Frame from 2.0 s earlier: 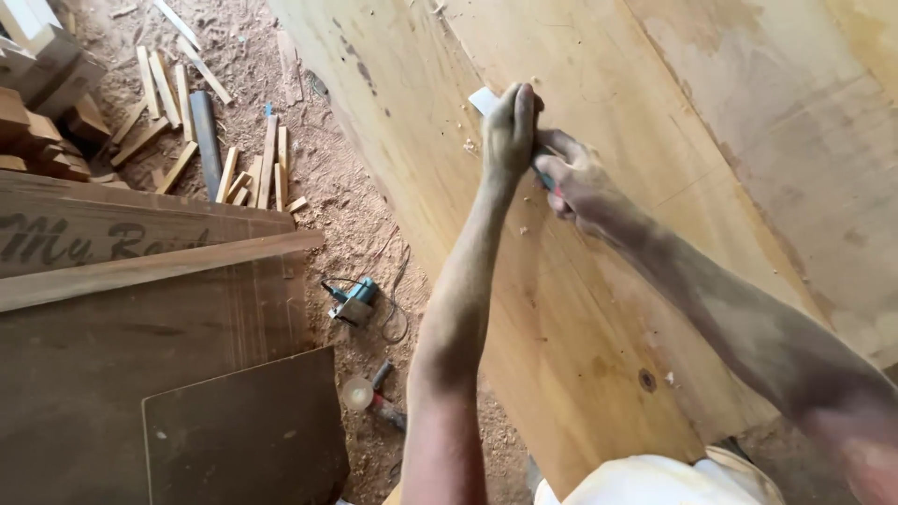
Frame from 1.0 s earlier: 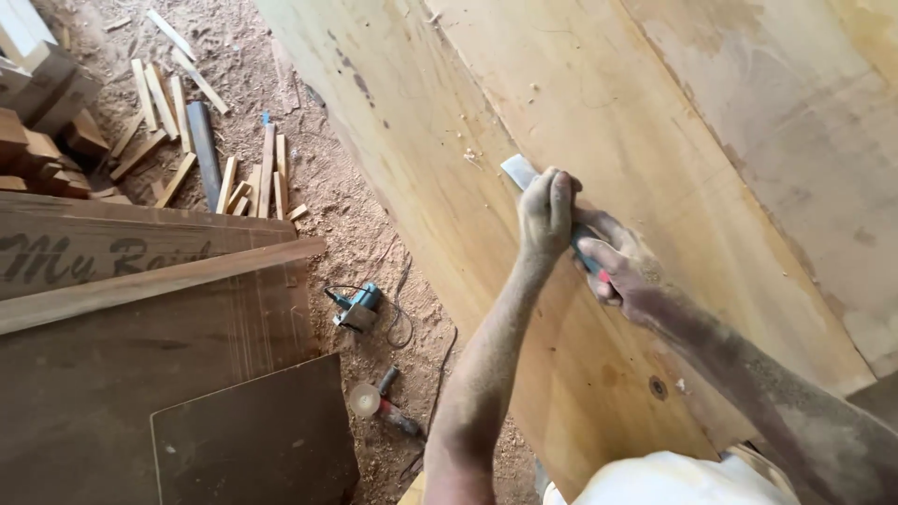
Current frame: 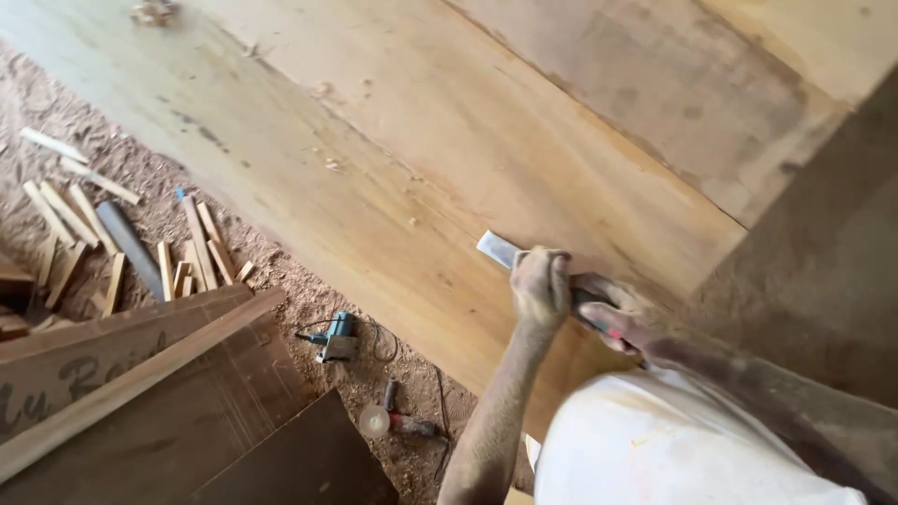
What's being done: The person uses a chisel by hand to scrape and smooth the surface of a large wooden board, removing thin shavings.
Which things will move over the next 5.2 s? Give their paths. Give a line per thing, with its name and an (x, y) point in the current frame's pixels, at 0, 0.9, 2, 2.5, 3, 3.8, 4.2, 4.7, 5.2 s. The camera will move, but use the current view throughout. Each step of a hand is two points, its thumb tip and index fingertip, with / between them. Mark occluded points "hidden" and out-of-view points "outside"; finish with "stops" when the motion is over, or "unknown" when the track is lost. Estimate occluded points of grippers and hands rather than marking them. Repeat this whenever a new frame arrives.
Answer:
steel chisel with dark handle: (550, 288) (703, 313) (711, 291) (685, 274) (717, 279) (817, 192) (795, 168) (789, 172) (711, 122)
left hand: (557, 256)/(562, 257) (743, 339)/(741, 303) (738, 276)/(737, 263) (715, 260)/(715, 251) (746, 260)/(742, 251) (859, 171)/(848, 178) (829, 146)/(818, 152) (819, 147)/(813, 152) (758, 88)/(745, 86)
right hand: (586, 304)/(569, 288) (750, 352)/(738, 315) (755, 315)/(739, 293) (730, 295)/(712, 277) (770, 311)/(749, 280) (873, 219)/(869, 212) (842, 190)/(835, 177) (826, 194)/(814, 168) (742, 145)/(733, 128)

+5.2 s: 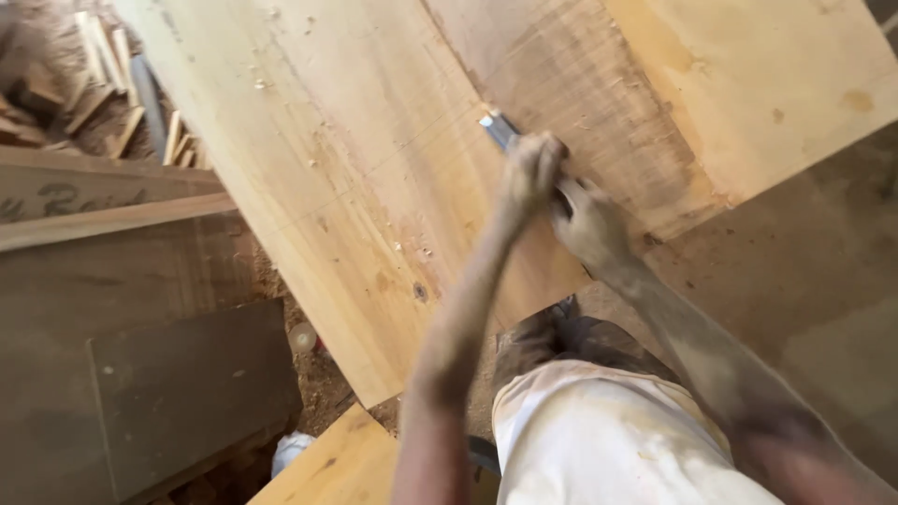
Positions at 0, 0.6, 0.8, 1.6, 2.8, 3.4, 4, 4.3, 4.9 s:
steel chisel with dark handle: (530, 168) (523, 141) (499, 100) (502, 79) outside outside outside outside outside
left hand: (563, 154)/(563, 149) (558, 135)/(557, 139) (536, 84)/(534, 94) (529, 70)/(533, 80) outside outside outside outside outside
right hand: (555, 200)/(555, 182) (551, 177)/(551, 160) (531, 133)/(532, 119) (521, 104)/(523, 84) (460, 9)/(461, 4) (473, 16)/(474, 6) outside outside outside

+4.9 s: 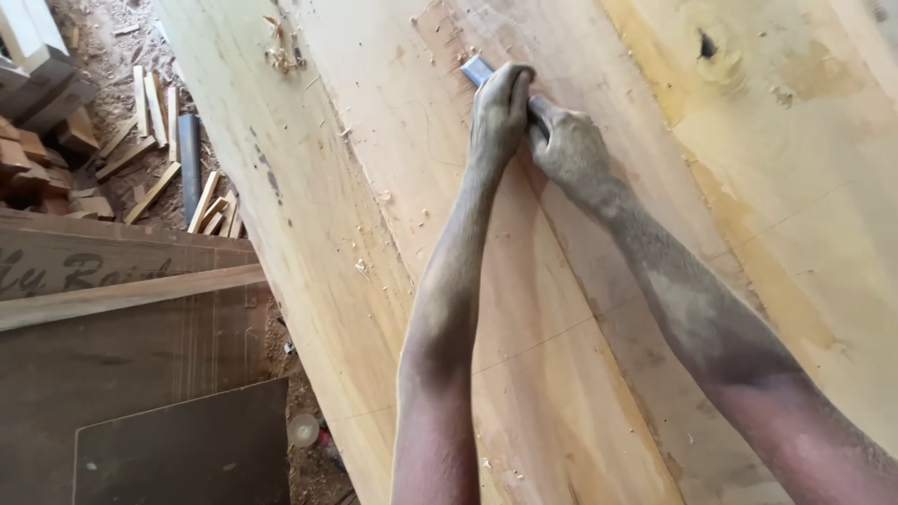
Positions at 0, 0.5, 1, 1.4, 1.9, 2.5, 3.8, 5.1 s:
steel chisel with dark handle: (509, 101) (506, 95) (500, 96) (480, 68) (493, 80) (467, 61) (473, 88) (483, 83)
left hand: (524, 74)/(529, 74) (527, 101)/(529, 84) (522, 110)/(518, 85) (499, 80)/(494, 55) (520, 104)/(503, 70) (489, 81)/(475, 51) (487, 108)/(474, 73) (497, 110)/(485, 72)
right hand: (534, 124)/(530, 108) (528, 114)/(528, 110) (530, 121)/(523, 108) (500, 84)/(495, 66) (513, 96)/(501, 68) (494, 88)/(488, 61) (490, 112)/(481, 90) (505, 113)/(495, 90)

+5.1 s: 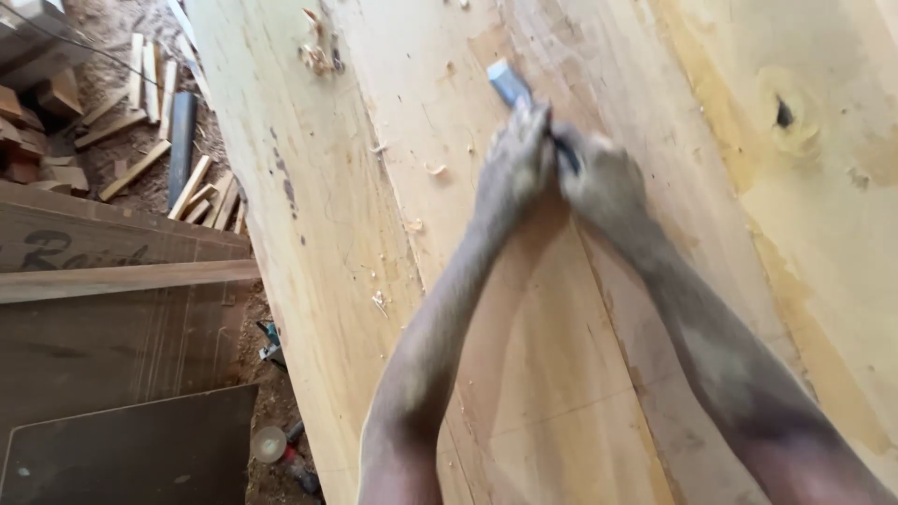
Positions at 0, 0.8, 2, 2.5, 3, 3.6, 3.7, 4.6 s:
steel chisel with dark handle: (537, 119) (539, 130) (577, 171) (575, 186) (609, 240) (644, 220) (643, 249) (655, 270)
left hand: (545, 147)/(538, 107) (541, 147)/(538, 104) (582, 197)/(583, 159) (578, 214)/(582, 175) (601, 274)/(611, 231) (638, 251)/(654, 207) (642, 270)/(657, 230) (648, 296)/(659, 250)
right hand: (560, 154)/(551, 130) (559, 165)/(549, 142) (594, 201)/(590, 187) (597, 223)/(592, 205) (629, 281)/(625, 255) (660, 256)/(660, 232) (662, 279)/(660, 260) (675, 304)/(672, 279)

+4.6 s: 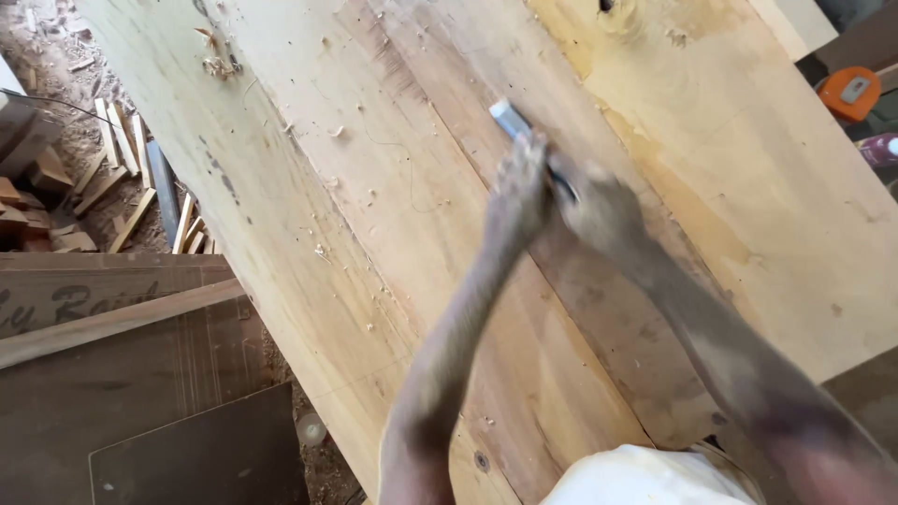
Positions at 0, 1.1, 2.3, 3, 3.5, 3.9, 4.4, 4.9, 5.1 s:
steel chisel with dark handle: (537, 156) (502, 80) (558, 149) (688, 345) (733, 364) (744, 339) (760, 360) (750, 365) (755, 378)
left hand: (546, 183)/(538, 137) (515, 103)/(501, 58) (564, 173)/(563, 139) (682, 384)/(701, 338) (725, 394)/(747, 351) (744, 369)/(762, 330) (762, 397)/(780, 356) (759, 388)/(790, 356) (768, 399)/(787, 379)
right hand: (557, 180)/(551, 159) (518, 103)/(516, 84) (578, 175)/(575, 150) (699, 388)/(707, 361) (748, 408)/(752, 378) (771, 384)/(767, 360) (781, 407)/(781, 386) (774, 407)/(772, 384) (775, 417)/(776, 397)

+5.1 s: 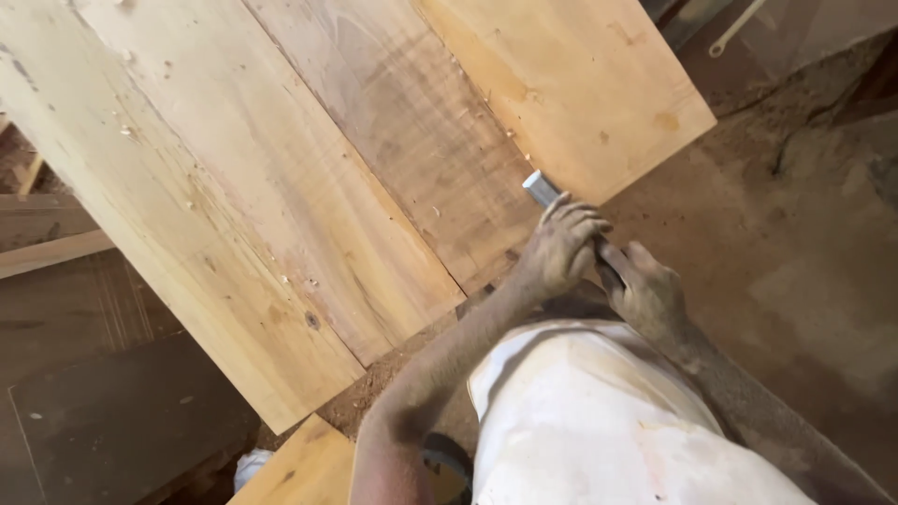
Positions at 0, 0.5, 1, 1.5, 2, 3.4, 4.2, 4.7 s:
steel chisel with dark handle: (577, 231) (583, 226) (541, 166) (528, 150) (527, 153) (441, 55) (419, 39) (422, 47)
left hand: (589, 249)/(605, 225) (603, 228)/(605, 219) (562, 164)/(565, 153) (551, 136)/(557, 125) (547, 129)/(549, 126) (459, 24)/(467, 21) (438, 11)/(447, 12) (439, 11)/(448, 13)
right hand: (598, 266)/(597, 246) (603, 255)/(602, 241) (566, 203)/(567, 188) (550, 187)/(548, 165) (542, 183)/(546, 163) (467, 85)/(464, 60) (442, 65)/(441, 43) (441, 75)/(441, 48)

